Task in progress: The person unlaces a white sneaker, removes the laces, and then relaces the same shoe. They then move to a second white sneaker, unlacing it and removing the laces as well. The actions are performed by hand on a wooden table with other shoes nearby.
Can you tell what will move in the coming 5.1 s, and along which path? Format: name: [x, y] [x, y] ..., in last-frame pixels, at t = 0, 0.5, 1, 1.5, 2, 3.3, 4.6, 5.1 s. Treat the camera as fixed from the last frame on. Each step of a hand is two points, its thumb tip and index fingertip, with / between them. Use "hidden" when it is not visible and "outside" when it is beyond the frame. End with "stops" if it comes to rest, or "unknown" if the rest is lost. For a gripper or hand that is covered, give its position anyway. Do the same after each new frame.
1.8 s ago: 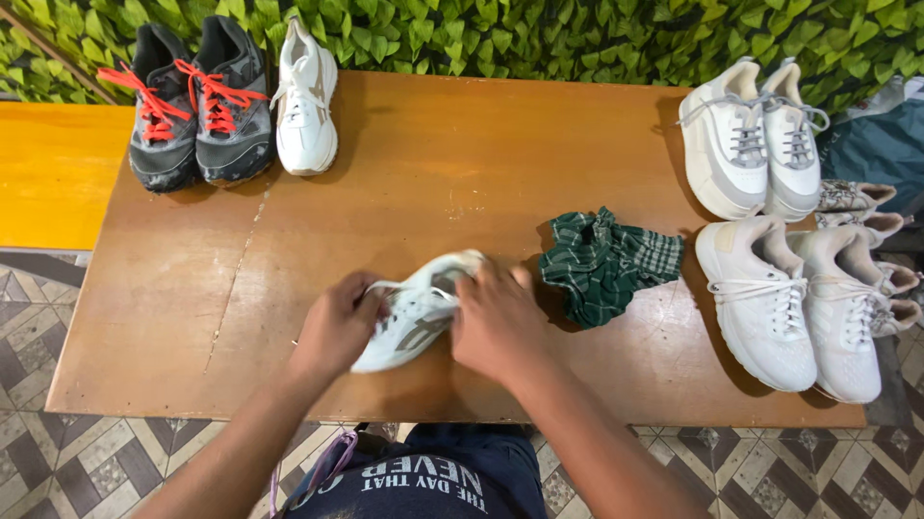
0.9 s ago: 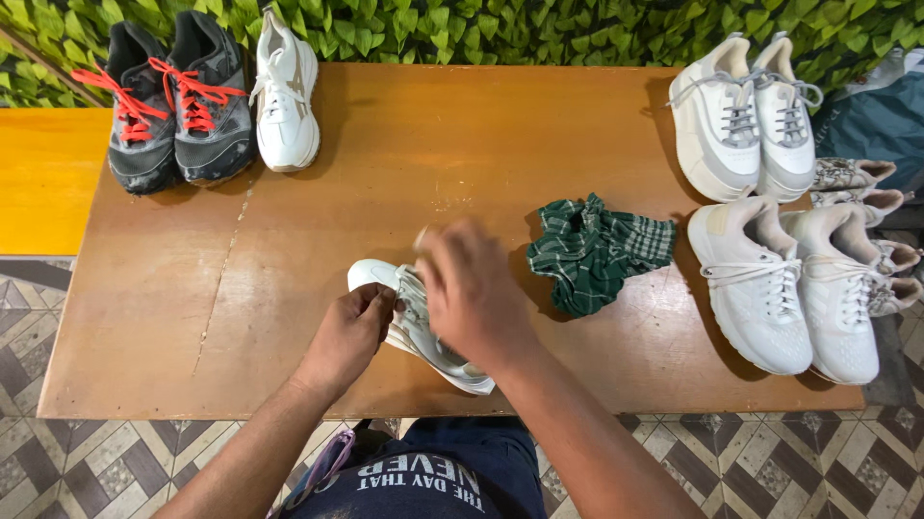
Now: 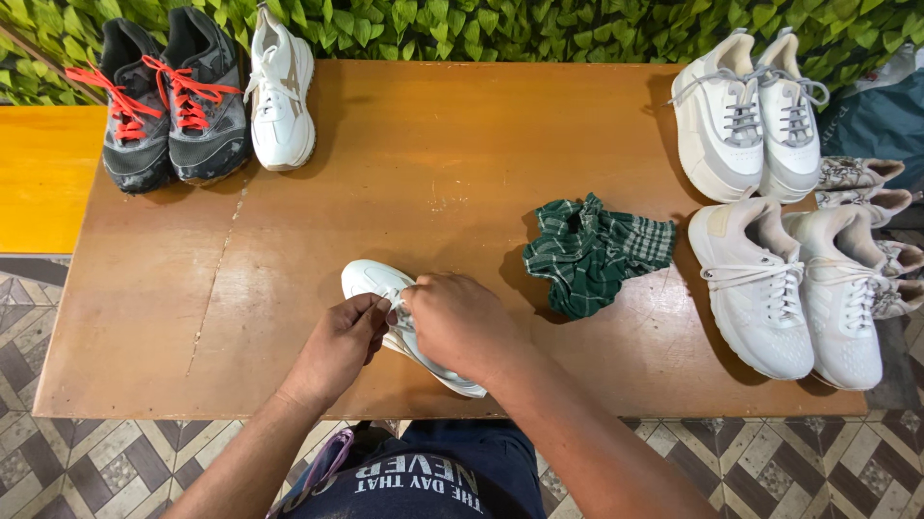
left hand: [384, 305]/[394, 326] [385, 344]/[402, 353] [401, 347]/[394, 346] [378, 319]/[384, 314] [358, 326]/[367, 323] [376, 322]/[386, 315] [374, 327]/[383, 317] [381, 331]/[391, 310]
right hand: [416, 310]/[413, 305] [458, 246]/[453, 260] [452, 319]/[454, 283] [420, 349]/[442, 316] [417, 344]/[429, 322] [414, 319]/[416, 304] [394, 325]/[385, 316] [398, 328]/[405, 316]

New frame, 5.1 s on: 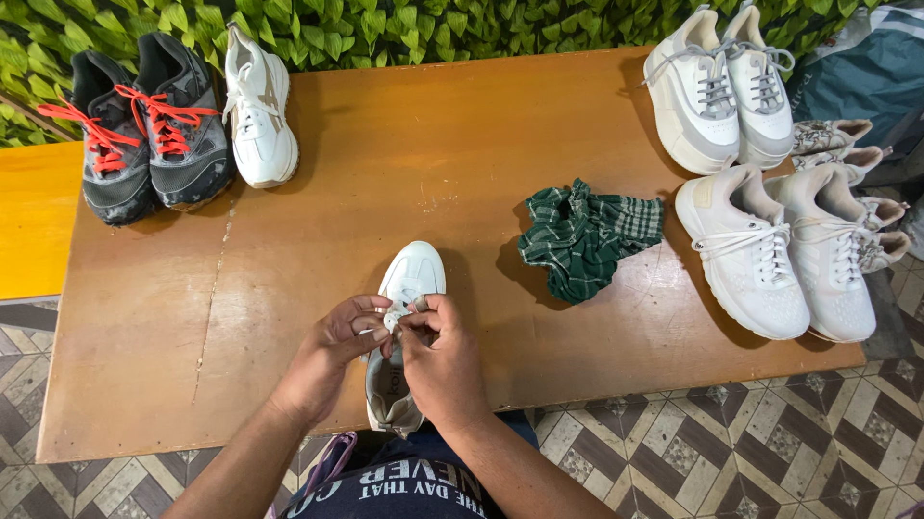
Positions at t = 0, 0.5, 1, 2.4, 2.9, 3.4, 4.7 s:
white sneaker with tan stripes: [401, 334] [404, 333] [405, 328] [405, 328] [407, 332] [407, 331] [375, 218]
left hand: [383, 334]/[390, 312] [392, 331]/[391, 328] [392, 320]/[386, 318] [382, 320]/[385, 326] [362, 316]/[367, 320] [342, 312]/[350, 306] [321, 354]/[306, 309]
right hand: [400, 328]/[406, 317] [400, 322]/[398, 328] [397, 338]/[404, 316] [403, 345]/[406, 340] [444, 338]/[454, 332] [439, 343]/[460, 322] [349, 283]/[415, 233]

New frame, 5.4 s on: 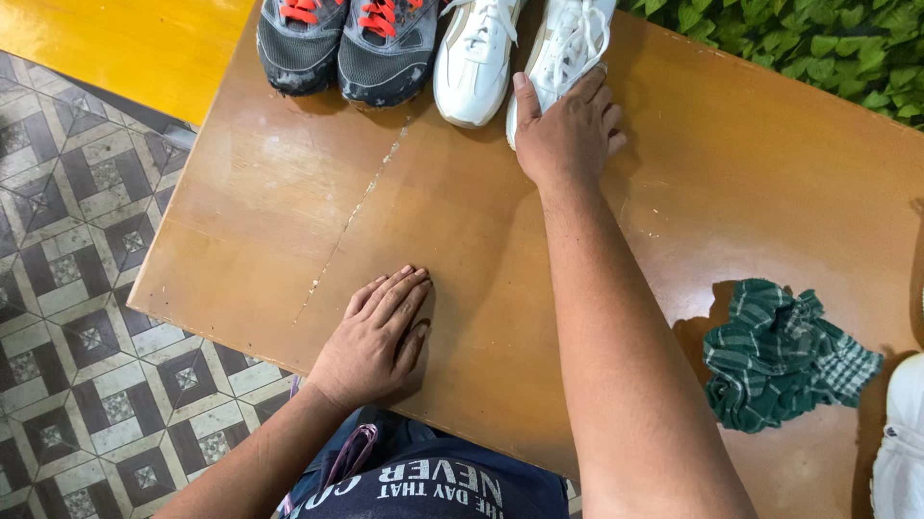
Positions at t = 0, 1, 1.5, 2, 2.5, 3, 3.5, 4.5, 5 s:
white sneaker with tan stripes: [566, 58] [537, 51] stops
white knit sneaker: [904, 440] [904, 440] [904, 440] [904, 440] [881, 427] [773, 387] [471, 297] [438, 282] [430, 285]
white knit sneaker: outside outside outside outside outside outside outside outside [657, 321]
left hand: [420, 330]/[424, 283] [425, 333]/[424, 281] [464, 340]/[461, 282] [478, 338]/[445, 284] [464, 338]/[438, 290] [606, 424]/[599, 362] [488, 342]/[481, 309] [434, 335]/[417, 299] [438, 344]/[409, 302]
right hand: [518, 82]/[604, 71] [535, 301]/[588, 255] [675, 449]/[717, 404] [670, 459]/[713, 424] [865, 496]/outside [739, 482]/[870, 486] [913, 511]/outside [913, 517]/outside [574, 378]/[651, 337]

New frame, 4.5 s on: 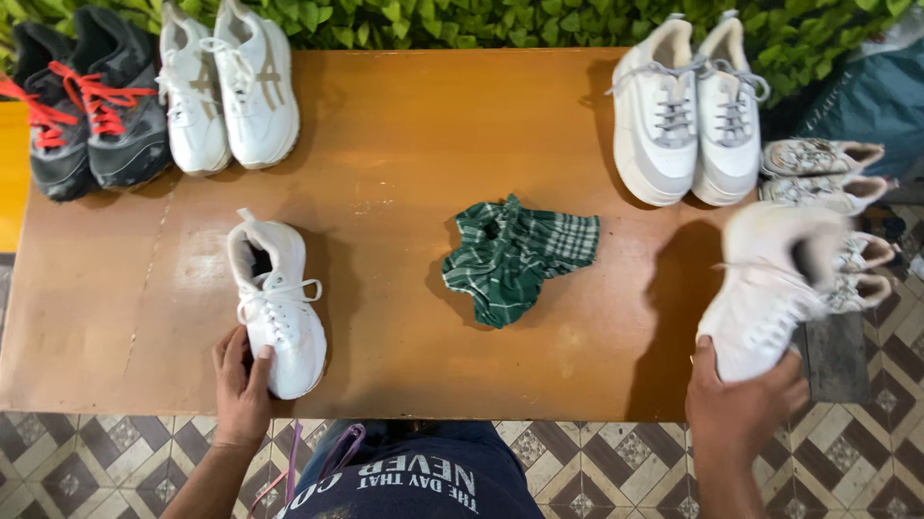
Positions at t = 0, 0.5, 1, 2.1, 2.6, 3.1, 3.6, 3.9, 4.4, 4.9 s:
white knit sneaker: [768, 291] [348, 257] [481, 236] [463, 249] stops
green checked cloth: [511, 258] [511, 258] [556, 240] [538, 254] stops
left hand: [269, 350]/[251, 325] [274, 356]/[242, 330] [281, 357]/[250, 330] [218, 309]/[235, 326] [224, 306]/[244, 325] [221, 307]/[246, 317] [215, 307]/[242, 317] [220, 308]/[247, 317] [115, 292]/[141, 302] [69, 331]/[92, 333]
right hand: [703, 346]/[792, 352] [356, 334]/[410, 277] [472, 299]/[532, 265] [332, 311]/[345, 297] [283, 323]/[304, 302] [299, 312]/[306, 304] [287, 309]/[295, 302] [300, 333]/[306, 322] [436, 294]/[438, 289] [489, 303]/[495, 292]

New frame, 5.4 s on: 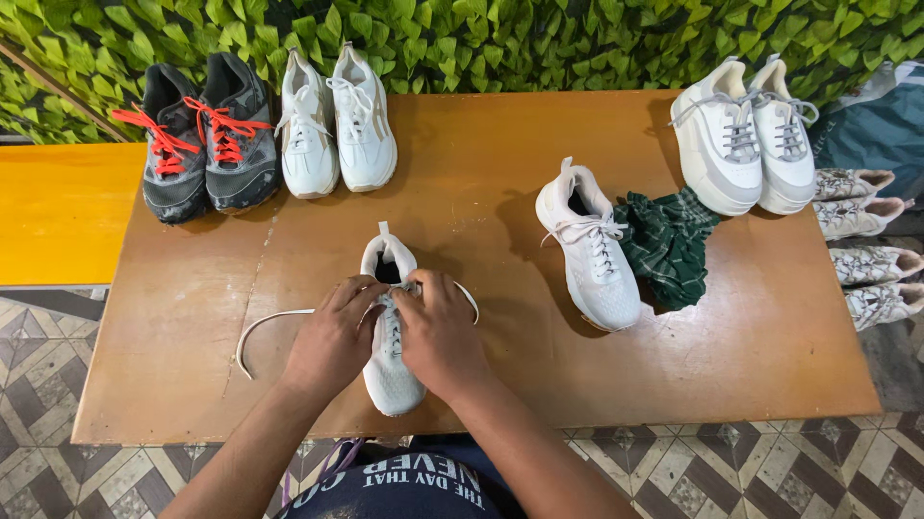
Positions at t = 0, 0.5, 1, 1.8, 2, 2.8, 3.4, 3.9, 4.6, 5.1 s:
white knit sneaker: [391, 323] [388, 334] [385, 332] [380, 348] [384, 345] [381, 349] [391, 319] [387, 313] stops
left hand: [381, 312]/[386, 285] [378, 322]/[376, 307] [365, 326]/[358, 315] [287, 320]/[294, 301] [210, 300]/[206, 283] [365, 344]/[372, 314] [362, 303]/[361, 299] [360, 315]/[374, 289] [360, 312]/[366, 296] [358, 311]/[364, 297]
right hand: [402, 316]/[397, 294] [391, 309]/[391, 298] [392, 303]/[399, 290] [402, 314]/[408, 312] [459, 255]/[461, 264] [388, 324]/[390, 315] [398, 281]/[404, 273] [400, 317]/[402, 294] [380, 301]/[376, 289] [426, 241]/[432, 235]

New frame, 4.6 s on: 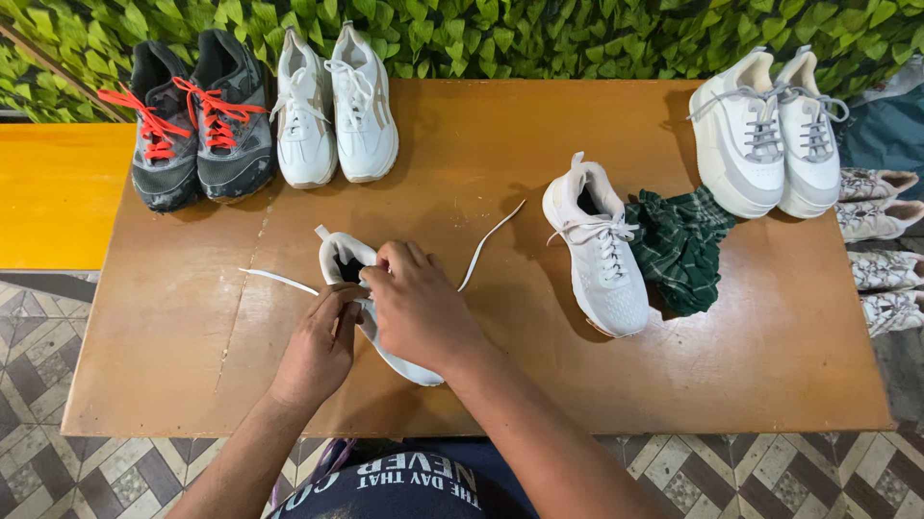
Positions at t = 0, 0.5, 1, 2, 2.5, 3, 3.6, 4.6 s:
left hand: [355, 310]/[361, 294] [354, 310]/[360, 295] [352, 312]/[357, 297] [356, 311]/[359, 296] [361, 306]/[371, 294] [361, 303]/[364, 288] [342, 335]/[344, 345] [295, 301]/[288, 274]
right hand: [376, 300]/[371, 288] [425, 239]/[431, 231] [374, 307]/[376, 300] [357, 292]/[381, 296] [364, 339]/[363, 323] [388, 300]/[408, 283] [396, 298]/[410, 292] [399, 296]/[414, 290]

